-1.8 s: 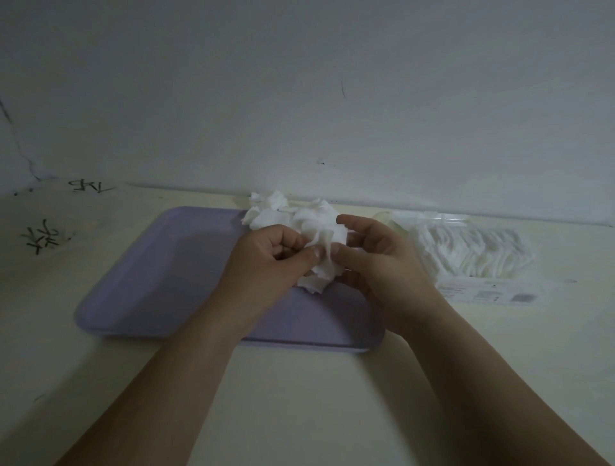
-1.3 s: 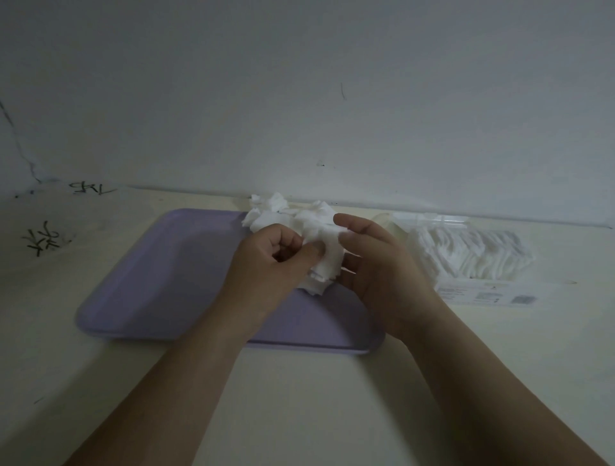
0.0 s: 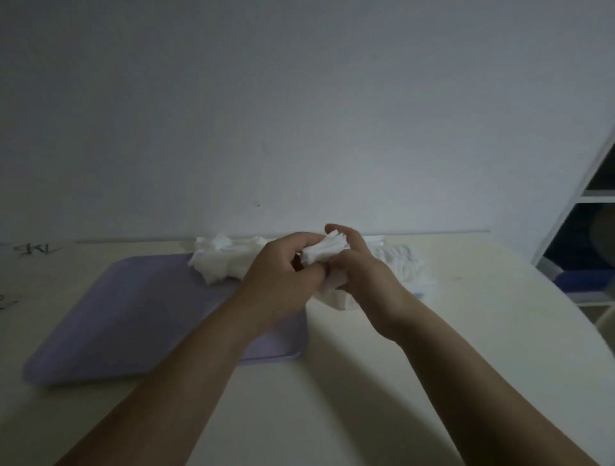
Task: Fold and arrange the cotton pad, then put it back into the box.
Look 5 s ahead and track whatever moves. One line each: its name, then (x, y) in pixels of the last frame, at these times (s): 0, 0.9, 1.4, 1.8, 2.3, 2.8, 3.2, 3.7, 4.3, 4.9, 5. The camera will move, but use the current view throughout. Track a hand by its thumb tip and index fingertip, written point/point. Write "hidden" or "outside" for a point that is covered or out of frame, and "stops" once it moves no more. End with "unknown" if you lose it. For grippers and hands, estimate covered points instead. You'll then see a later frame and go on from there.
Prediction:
small bunch of white cotton pads: (327, 256) (367, 262) hidden hidden hidden hidden hidden hidden hidden hidden hidden
small stack of white cotton pads: (250, 302) (250, 302) (250, 302) (250, 302) (250, 302) (250, 302) (254, 298) (261, 280) (258, 269) (261, 281) (259, 280)
clear plastic box of cotton pads: (396, 271) (375, 283) (362, 274) (367, 276) (367, 277) (395, 269) stops
left hand: (325, 264)/(337, 245) (359, 281)/(366, 279) (364, 283)/(369, 278) (364, 283)/(370, 281) (346, 276)/(351, 271) (300, 278)/(308, 276) (258, 314)/(244, 311) (254, 280)/(264, 274) (242, 270)/(249, 267) (257, 282)/(259, 275) (259, 281)/(257, 280)
right hand: (329, 250)/(322, 227) (384, 268)/(369, 258) (391, 262)/(375, 256) (377, 275)/(385, 270) (372, 268)/(381, 274) (317, 250)/(310, 251) (285, 294)/(275, 267) (266, 282)/(266, 269) (283, 271)/(275, 275) (275, 282)/(269, 278) (270, 278)/(262, 276)

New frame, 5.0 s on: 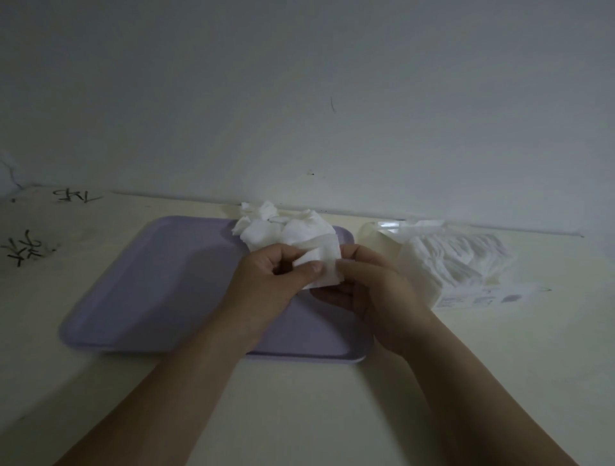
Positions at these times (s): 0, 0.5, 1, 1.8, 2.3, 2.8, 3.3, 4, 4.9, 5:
small stack of white cotton pads: (321, 266) (319, 266) (317, 264) (322, 269) (331, 259) (329, 258) (331, 263) (323, 261) stops
left hand: (318, 266)/(315, 264) (302, 248)/(311, 248) (285, 242)/(290, 240) (301, 252)/(317, 255) (304, 254)/(318, 253) (298, 259)/(309, 261) (306, 259)/(312, 263) (304, 262)/(306, 261) (322, 267)/(334, 265) (323, 275)/(335, 254)
right hand: (332, 265)/(322, 260) (325, 269)/(320, 262) (332, 269)/(332, 263) (327, 263)/(327, 251) (342, 257)/(337, 245) (346, 253)/(345, 248) (347, 264)/(345, 256) (324, 268)/(327, 255) (331, 282)/(337, 234) (335, 281)/(338, 234)

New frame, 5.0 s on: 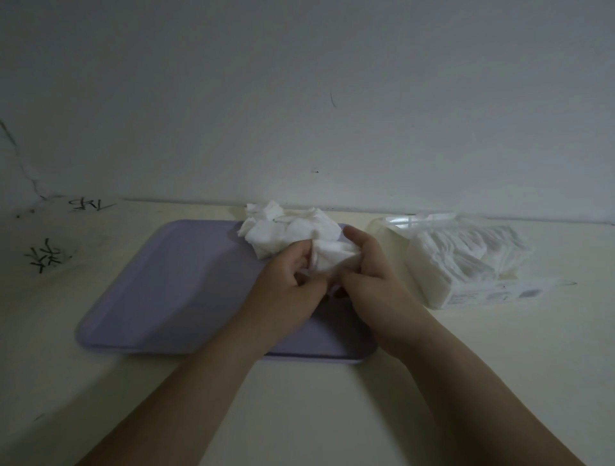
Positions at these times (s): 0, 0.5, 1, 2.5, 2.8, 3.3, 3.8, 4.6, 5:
small stack of white cotton pads: (334, 258) (331, 266) (337, 265) (337, 263) (348, 254) (348, 255) (337, 258) (329, 267) (325, 277)
white square cotton pad: hidden hidden hidden (297, 232) (304, 227) (284, 250) (325, 262) (328, 262) hidden
left hand: (326, 274)/(337, 252) (327, 288)/(315, 232) (317, 277)/(320, 241) (310, 265)/(318, 249) (307, 238)/(303, 212) (292, 251)/(284, 242) (313, 257)/(316, 259) (309, 253)/(306, 256) (310, 265)/(312, 264)
right hand: (339, 279)/(342, 231) (339, 254)/(329, 246) (341, 248)/(338, 252) (335, 261)/(330, 261) (354, 250)/(349, 252) (351, 255)/(344, 254) (332, 260)/(338, 255) (322, 271)/(323, 262) (328, 286)/(322, 268)

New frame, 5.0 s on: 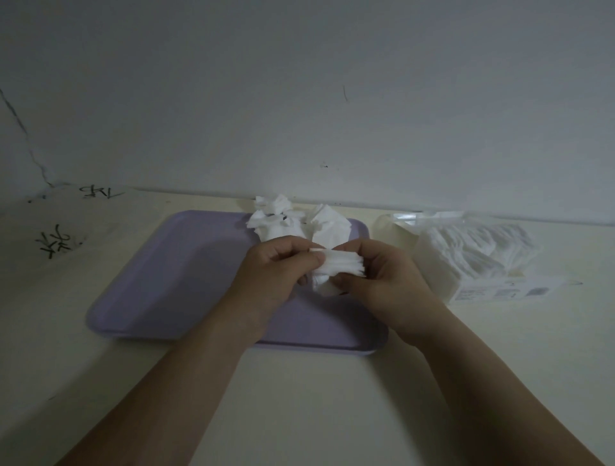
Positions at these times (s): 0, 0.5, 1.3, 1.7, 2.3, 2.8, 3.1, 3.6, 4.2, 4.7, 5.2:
small stack of white cotton pads: (335, 269) (328, 262) (333, 254) (333, 255) (333, 255) (328, 250) stops
left hand: (320, 257)/(323, 257) (301, 240)/(304, 236) (312, 240)/(310, 243) (314, 244)/(311, 246) (311, 241)/(314, 255) (307, 242)/(315, 246) (306, 242)/(315, 250) (310, 248)/(318, 248) (310, 251)/(316, 248) (314, 262)/(322, 247) (320, 253)/(324, 248)
right hand: (337, 278)/(332, 261) (337, 269)/(330, 252) (335, 263)/(337, 258) (338, 267)/(329, 254) (347, 258)/(332, 250) (323, 282)/(331, 255) (332, 265)/(331, 260) (332, 264)/(328, 258) (342, 256)/(345, 265) (339, 277)/(332, 254) (324, 276)/(333, 260)

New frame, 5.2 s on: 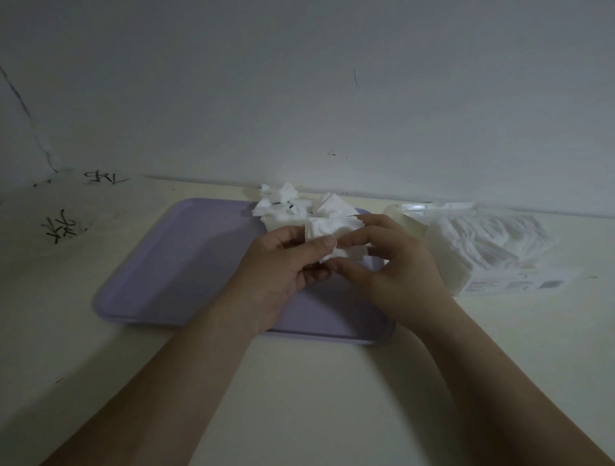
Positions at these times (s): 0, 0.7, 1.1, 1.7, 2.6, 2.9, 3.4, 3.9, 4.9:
small stack of white cotton pads: (332, 238) (334, 247) (335, 244) (334, 244) (346, 252) (360, 240) (361, 240) (361, 241) (363, 231)
crumpled white cotton pad: hidden hidden hidden hidden (290, 222) (286, 229) (298, 255) (351, 238) hidden
left hand: (329, 241)/(332, 237) (325, 250)/(328, 249) (327, 247)/(334, 245) (326, 236)/(335, 241) (331, 260)/(342, 244) (275, 223)/(276, 206) (294, 251)/(295, 250) (341, 241)/(338, 243) (357, 236)/(337, 219)
right hand: (332, 265)/(341, 248) (380, 221)/(377, 225) (343, 248)/(345, 247) (353, 262)/(329, 246) (346, 247)/(340, 245) (360, 234)/(357, 237) (362, 234)/(360, 236) (362, 239)/(360, 232) (364, 230)/(355, 222)

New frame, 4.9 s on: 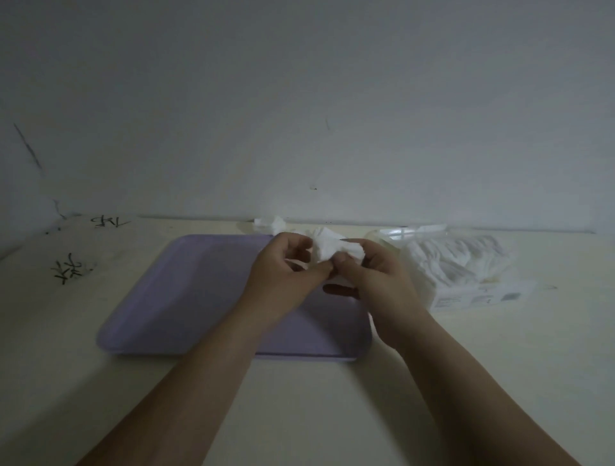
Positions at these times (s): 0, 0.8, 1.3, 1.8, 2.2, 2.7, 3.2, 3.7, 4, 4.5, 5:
small stack of white cotton pads: (338, 258) (498, 255) hidden hidden hidden hidden hidden hidden hidden hidden hidden
folded white cotton pads: (270, 225) (270, 225) (270, 225) (270, 225) (273, 226) (277, 228) (300, 222) (327, 266) (321, 267) (283, 265) (328, 275)
clear plastic box of cotton pads: (457, 269) (469, 276) (444, 272) (453, 268) stops
left hand: (333, 262)/(316, 248) (464, 275)/(473, 277) (459, 279)/(469, 273) (418, 265)/(429, 258) (272, 240)/(279, 233) (273, 236)/(285, 231) (308, 231)/(305, 217) (315, 257)/(327, 260) (315, 270)/(324, 266) (268, 271)/(280, 262) (252, 263)/(268, 251)
right hand: (339, 257)/(331, 250) (507, 262)/(509, 268) (475, 269)/(495, 276) (459, 223)/(474, 243) (326, 239)/(322, 224) (311, 237)/(308, 233) (315, 228)/(311, 216) (334, 264)/(324, 274) (333, 269)/(322, 255) (326, 278)/(319, 259) (327, 268)/(325, 265)

